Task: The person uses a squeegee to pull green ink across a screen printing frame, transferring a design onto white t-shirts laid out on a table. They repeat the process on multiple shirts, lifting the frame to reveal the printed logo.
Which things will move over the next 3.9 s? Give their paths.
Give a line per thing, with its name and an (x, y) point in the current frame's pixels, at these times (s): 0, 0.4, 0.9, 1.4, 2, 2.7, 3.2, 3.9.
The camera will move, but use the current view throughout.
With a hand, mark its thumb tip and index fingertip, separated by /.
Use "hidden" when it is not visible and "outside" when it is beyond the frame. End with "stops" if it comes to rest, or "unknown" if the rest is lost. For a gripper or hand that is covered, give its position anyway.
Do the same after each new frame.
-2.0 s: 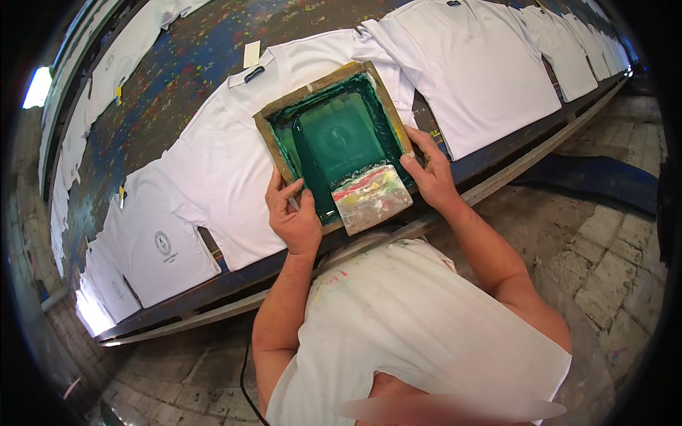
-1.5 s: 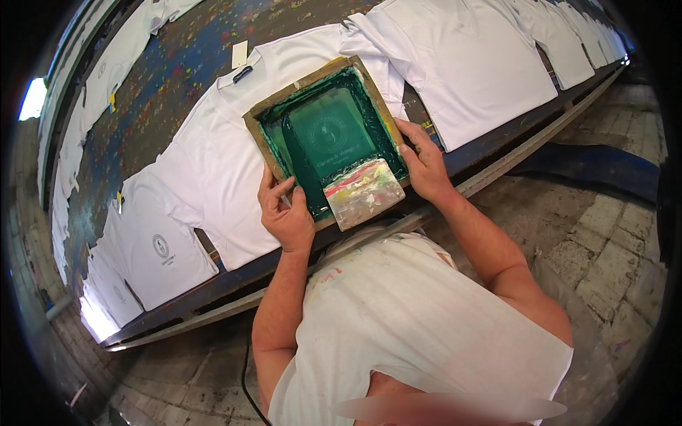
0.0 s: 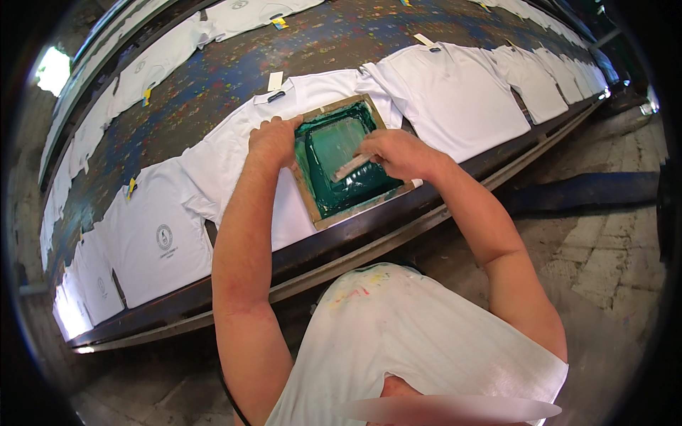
wooden screen printing frame with green mesh: (345, 160) (338, 163) (336, 165) (339, 164) (341, 162) (338, 156) (342, 151) (490, 117)
paint-stained squeegee: (360, 162) (338, 159) (328, 140) (356, 190) (336, 150) (361, 201) (362, 209) (508, 155)
left hand: (288, 170)/(300, 120) (281, 172)/(294, 124) (278, 174)/(291, 126) (281, 173)/(294, 125) (287, 174)/(274, 142) (305, 189)/(301, 170) (304, 194)/(301, 178) (477, 140)/(478, 128)
right hand: (382, 159)/(365, 156) (363, 160)/(343, 153) (355, 137)/(338, 134) (378, 189)/(359, 183) (363, 146)/(338, 143) (384, 202)/(370, 179) (395, 166)/(388, 143) (519, 125)/(513, 114)

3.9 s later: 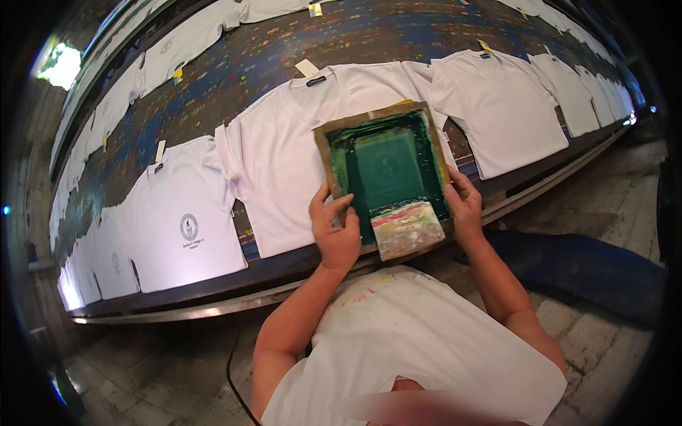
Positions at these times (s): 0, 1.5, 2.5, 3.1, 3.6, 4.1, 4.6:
wooden screen printing frame with green mesh: (385, 176) (379, 160) (380, 159) (379, 154) (381, 156) (376, 159) (381, 164)
paint-stained squeegee: (407, 230) (402, 214) (403, 205) (405, 203) (402, 205) (402, 192) (390, 146)
left hand: (348, 212)/(349, 197) (348, 196)/(347, 187) (342, 191)/(336, 172) (332, 183)/(333, 163) (336, 187)/(339, 168) (335, 188)/(339, 171) (338, 194)/(342, 173)
right hand: (443, 185)/(442, 164) (435, 180)/(439, 155) (416, 235)/(405, 219) (377, 258)/(369, 245) (417, 230)/(407, 214) (416, 190)/(402, 185) (404, 154)/(387, 145)

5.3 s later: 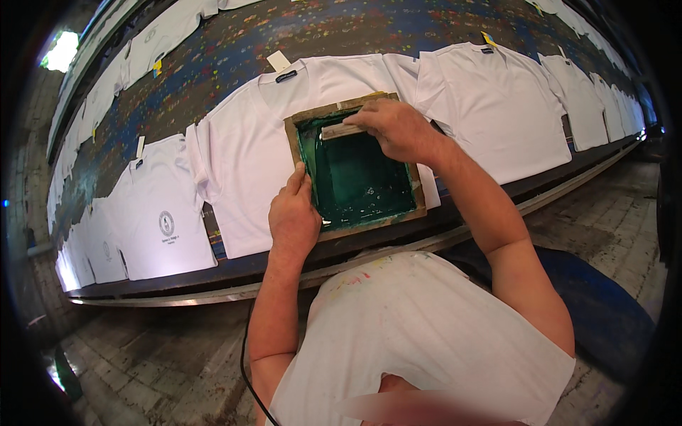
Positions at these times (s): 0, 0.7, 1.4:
wooden screen printing frame with green mesh: (355, 166) (351, 158) (396, 198)
paint-stained squeegee: (348, 130) (370, 223) (392, 237)
left hand: (304, 198)/(308, 174) (299, 192)/(303, 171) (378, 174)/(394, 138)
right hand: (374, 131)/(351, 123) (380, 232)/(368, 217) (407, 93)/(409, 88)

